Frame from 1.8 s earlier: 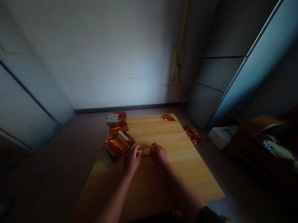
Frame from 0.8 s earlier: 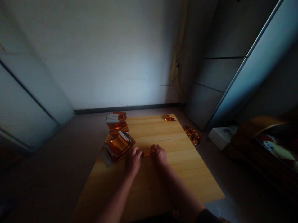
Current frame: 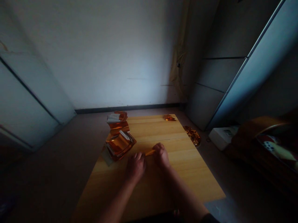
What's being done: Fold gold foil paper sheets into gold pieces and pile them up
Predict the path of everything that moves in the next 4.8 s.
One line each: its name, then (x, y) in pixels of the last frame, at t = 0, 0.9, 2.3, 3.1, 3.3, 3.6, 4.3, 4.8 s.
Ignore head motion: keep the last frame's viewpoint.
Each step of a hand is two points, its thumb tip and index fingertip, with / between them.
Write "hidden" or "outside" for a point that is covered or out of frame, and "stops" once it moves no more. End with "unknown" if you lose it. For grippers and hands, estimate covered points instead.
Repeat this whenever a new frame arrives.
left hand: (144, 160)/(145, 156) (140, 163)/(143, 158) (141, 156)/(143, 151) (140, 158)/(144, 158) (139, 156)/(144, 156) (140, 154)/(144, 154) (141, 154)/(143, 153) (142, 154)/(144, 156)
right hand: (155, 151)/(151, 150) (144, 156)/(149, 150) (153, 153)/(151, 150) (154, 156)/(153, 158) (154, 154)/(153, 156) (154, 152)/(154, 153) (155, 152)/(154, 153) (151, 153)/(150, 154)

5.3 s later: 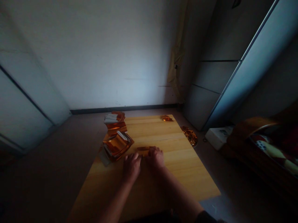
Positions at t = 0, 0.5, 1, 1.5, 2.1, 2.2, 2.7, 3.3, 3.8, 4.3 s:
gold foil paper sheet: (144, 151) (145, 151) (146, 151) (146, 153) (146, 155) (146, 155) (146, 154) (146, 154) (145, 154) (146, 157)
left hand: (138, 159)/(141, 159) (138, 160)/(142, 159) (138, 161)/(142, 159) (138, 161)/(142, 155) (139, 159)/(143, 157) (139, 159)/(143, 159) (139, 162)/(143, 161) (139, 159)/(140, 161) (137, 160)/(140, 151) (139, 166)/(142, 158)
right hand: (147, 155)/(149, 155) (151, 155)/(150, 154) (157, 153)/(152, 147) (154, 156)/(151, 149) (153, 154)/(151, 155) (153, 155)/(151, 155) (153, 156)/(151, 155) (150, 157)/(149, 150) (151, 160)/(149, 158) (147, 169)/(150, 163)

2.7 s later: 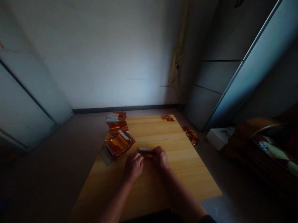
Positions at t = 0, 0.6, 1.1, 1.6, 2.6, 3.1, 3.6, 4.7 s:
gold foil paper sheet: (147, 153) (147, 153) (147, 154) (147, 157) (147, 156) (147, 158) stops
left hand: (141, 161)/(144, 161) (140, 158)/(141, 160) (138, 159)/(142, 150) (140, 165)/(143, 157) (142, 157)/(142, 161) (142, 158)/(142, 161) (141, 161)/(143, 156) (140, 161)/(143, 156)
right hand: (154, 155)/(152, 154) (151, 156)/(150, 149) (152, 159)/(150, 157) (148, 169)/(151, 162) (153, 154)/(152, 148) (150, 152)/(149, 152) (148, 160)/(147, 157) (150, 162)/(149, 159)

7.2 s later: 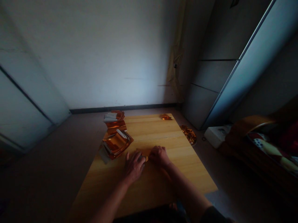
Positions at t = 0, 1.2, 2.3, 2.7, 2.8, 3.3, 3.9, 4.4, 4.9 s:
gold foil paper sheet: (147, 155) (147, 155) (146, 152) (145, 150) (145, 149) (145, 149) (145, 148) stops
left hand: (142, 163)/(145, 161) (145, 166)/(146, 162) (143, 157)/(144, 158) (142, 155)/(144, 156) (141, 155)/(145, 156) (142, 157)/(144, 159) (145, 157)/(145, 158) (146, 153)/(146, 154) (143, 157)/(147, 154)
right hand: (150, 156)/(151, 156) (153, 155)/(150, 156) (150, 158)/(148, 158) (146, 160)/(146, 160) (146, 160)/(145, 159) (147, 160)/(146, 159) (148, 160)/(146, 158) (150, 157)/(147, 154) (149, 155)/(147, 155)

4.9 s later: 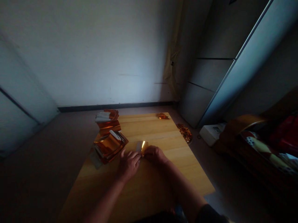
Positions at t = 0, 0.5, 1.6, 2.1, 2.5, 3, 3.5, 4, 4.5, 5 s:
left hand: (138, 159)/(143, 156) (135, 161)/(142, 159) (138, 162)/(142, 158) (139, 162)/(143, 159) (139, 163)/(143, 159) (139, 162)/(143, 159) (139, 162)/(143, 159) (141, 158)/(141, 159) (136, 151)/(137, 153) (136, 151)/(139, 154)
right hand: (145, 156)/(143, 157) (144, 152)/(145, 152) (142, 152)/(143, 151) (143, 152)/(144, 151) (145, 153)/(144, 151) (146, 152)/(145, 151) (146, 155)/(145, 152) (146, 150)/(144, 150) (146, 155)/(146, 156) (146, 153)/(147, 155)

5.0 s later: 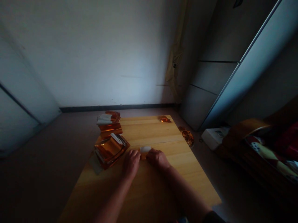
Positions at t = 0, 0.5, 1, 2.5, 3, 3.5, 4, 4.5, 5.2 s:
left hand: (137, 155)/(140, 158) (141, 158)/(140, 159) (139, 159)/(141, 157) (138, 163)/(140, 162) (137, 163)/(142, 160) (139, 166)/(144, 159) (140, 166)/(144, 161) (143, 165)/(145, 159) (145, 166)/(145, 157)
right hand: (147, 157)/(148, 159) (148, 156)/(149, 158) (149, 155)/(149, 157) (149, 155)/(147, 155) (150, 155)/(148, 155) (149, 154)/(147, 154) (147, 152)/(148, 152) stops

